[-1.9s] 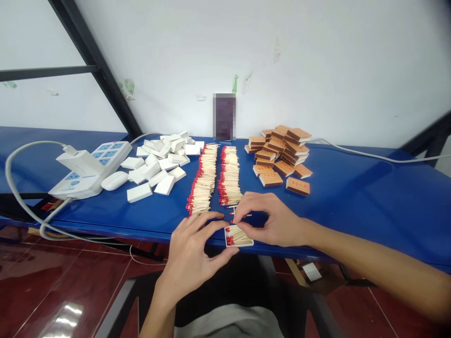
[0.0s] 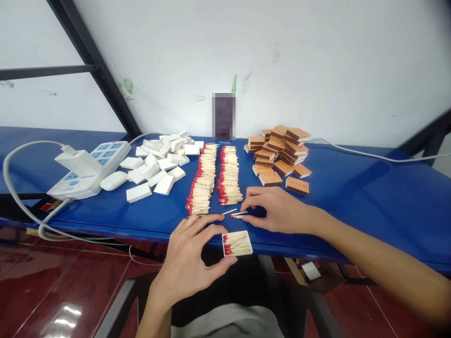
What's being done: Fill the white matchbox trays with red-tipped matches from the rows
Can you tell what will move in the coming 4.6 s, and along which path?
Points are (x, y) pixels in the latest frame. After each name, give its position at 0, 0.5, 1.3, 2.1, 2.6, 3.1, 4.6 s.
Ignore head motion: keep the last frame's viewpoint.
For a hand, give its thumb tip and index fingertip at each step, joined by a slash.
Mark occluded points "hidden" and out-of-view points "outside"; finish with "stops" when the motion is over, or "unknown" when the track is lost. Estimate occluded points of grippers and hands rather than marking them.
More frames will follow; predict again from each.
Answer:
white matchbox tray: (237, 244) (235, 237) (231, 235) (230, 233) (233, 235) (235, 237) (236, 245)
red-tipped match: (229, 211) (229, 211) (227, 211) (229, 223) hidden hidden hidden
small bunch of red-tipped matches: hidden hidden hidden hidden hidden (228, 202) (238, 216)
left hand: (230, 252)/(226, 237) (231, 244)/(226, 229) (225, 243)/(222, 228) (226, 241)/(222, 224) (228, 243)/(226, 225) (230, 246)/(225, 229) (231, 253)/(227, 237)
right hand: (246, 218)/(244, 215) (253, 211)/(253, 212) (234, 212)/(236, 214) (236, 225)/(241, 224) (238, 229)/(236, 220) (236, 207)/(236, 206) (241, 219)/(240, 219)

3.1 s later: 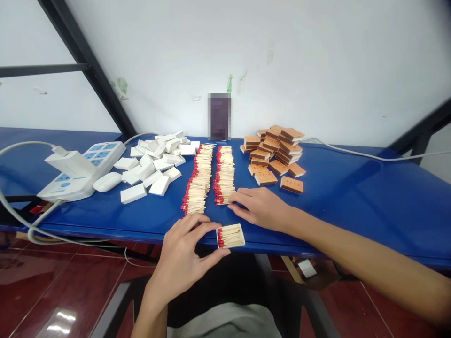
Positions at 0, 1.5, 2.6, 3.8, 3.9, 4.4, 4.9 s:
white matchbox tray: (230, 237) (232, 245) stops
small bunch of red-tipped matches: (224, 202) (233, 216) stops
left hand: (225, 246)/(221, 229) (227, 253)/(223, 237) stops
right hand: (231, 207)/(232, 206) (236, 218)/(236, 219) (237, 216)/(240, 220) (234, 221)/(234, 222) (234, 217)/(234, 220) (236, 216)/(237, 219) (234, 208)/(234, 211)

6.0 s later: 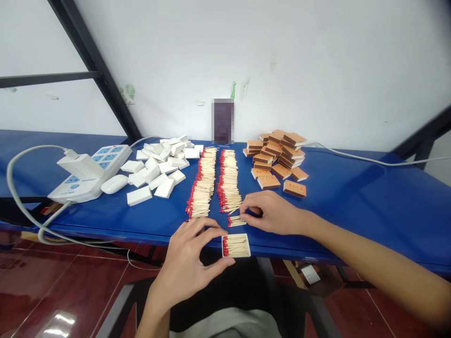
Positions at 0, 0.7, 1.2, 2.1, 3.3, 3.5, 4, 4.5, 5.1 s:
small bunch of red-tipped matches: (237, 222) (237, 222) (237, 222) (237, 222) (237, 222) (237, 222) (237, 222) (237, 224) (238, 212)
right hand: (243, 214)/(246, 218) (240, 208)/(240, 210) (243, 211)/(243, 214) (241, 213)/(243, 216) (238, 215)/(244, 216) (238, 214)/(238, 216) (237, 215)/(242, 216) (239, 229)/(242, 226) (240, 215)/(241, 217)

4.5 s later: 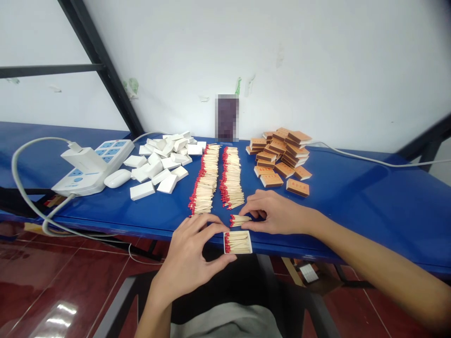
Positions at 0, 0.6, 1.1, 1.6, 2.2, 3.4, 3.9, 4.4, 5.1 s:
small bunch of red-tipped matches: (240, 221) (241, 209) (239, 222) (238, 231) hidden hidden hidden hidden hidden
red-tipped match: hidden hidden hidden (227, 215) (227, 215) (223, 219) (221, 214) (237, 215) (240, 219)
left hand: (231, 251)/(229, 234) (232, 243)/(227, 228) (231, 243)/(227, 226) (232, 242)/(228, 226) (229, 248)/(228, 234) (229, 252)/(230, 236) (230, 253)/(231, 236) (230, 256)/(230, 238) (228, 252)/(229, 235)
right hand: (242, 226)/(244, 223) (243, 212)/(244, 214) (242, 223)/(241, 224) (240, 234)/(238, 228) (239, 222)/(232, 220) (228, 211)/(225, 218) (228, 211)/(231, 211) (235, 208)/(237, 211) (243, 220)/(244, 222)

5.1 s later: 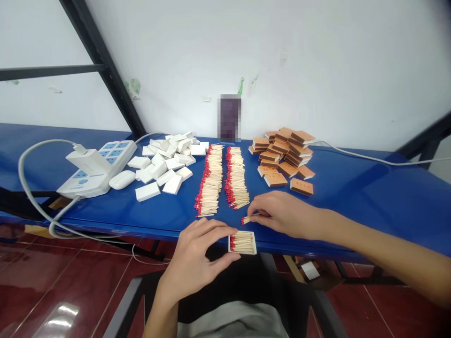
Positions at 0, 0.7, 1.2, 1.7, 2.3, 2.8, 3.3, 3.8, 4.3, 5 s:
white matchbox tray: (242, 242) (241, 236) (238, 233) stops
red-tipped match: (247, 219) (247, 216) (240, 230) hidden hidden hidden hidden hidden hidden hidden
red-tipped match: (247, 222) (248, 218) (241, 232) hidden hidden hidden hidden hidden hidden hidden
left hand: (237, 251)/(237, 235) (237, 244)/(236, 229) (237, 241)/(234, 219) (237, 240)/(236, 228) (235, 239)/(235, 225) (236, 240)/(235, 227) stops
right hand: (250, 220)/(250, 222) (253, 218)/(257, 219) (243, 236)/(245, 238) (254, 220)/(257, 222) (249, 228)/(250, 228) (242, 230)/(247, 233) (249, 206)/(246, 209) (248, 209)/(249, 211) (248, 212)/(245, 210) (247, 205)/(243, 208)

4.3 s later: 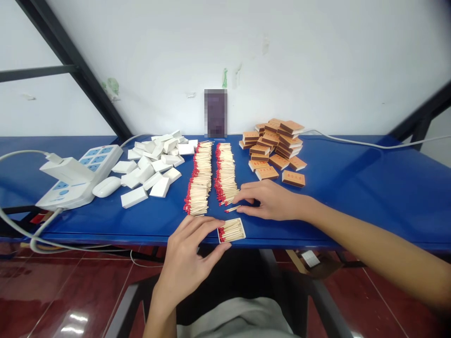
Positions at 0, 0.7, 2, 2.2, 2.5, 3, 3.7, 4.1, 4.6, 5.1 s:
right hand: (239, 210)/(236, 208) (237, 203)/(234, 206) (235, 205)/(236, 209) (238, 205)/(239, 208) (251, 203)/(242, 203) (243, 209)/(239, 211) (237, 209)/(235, 213) (237, 212)/(235, 216) (237, 203)/(238, 207) (233, 202)/(231, 205)

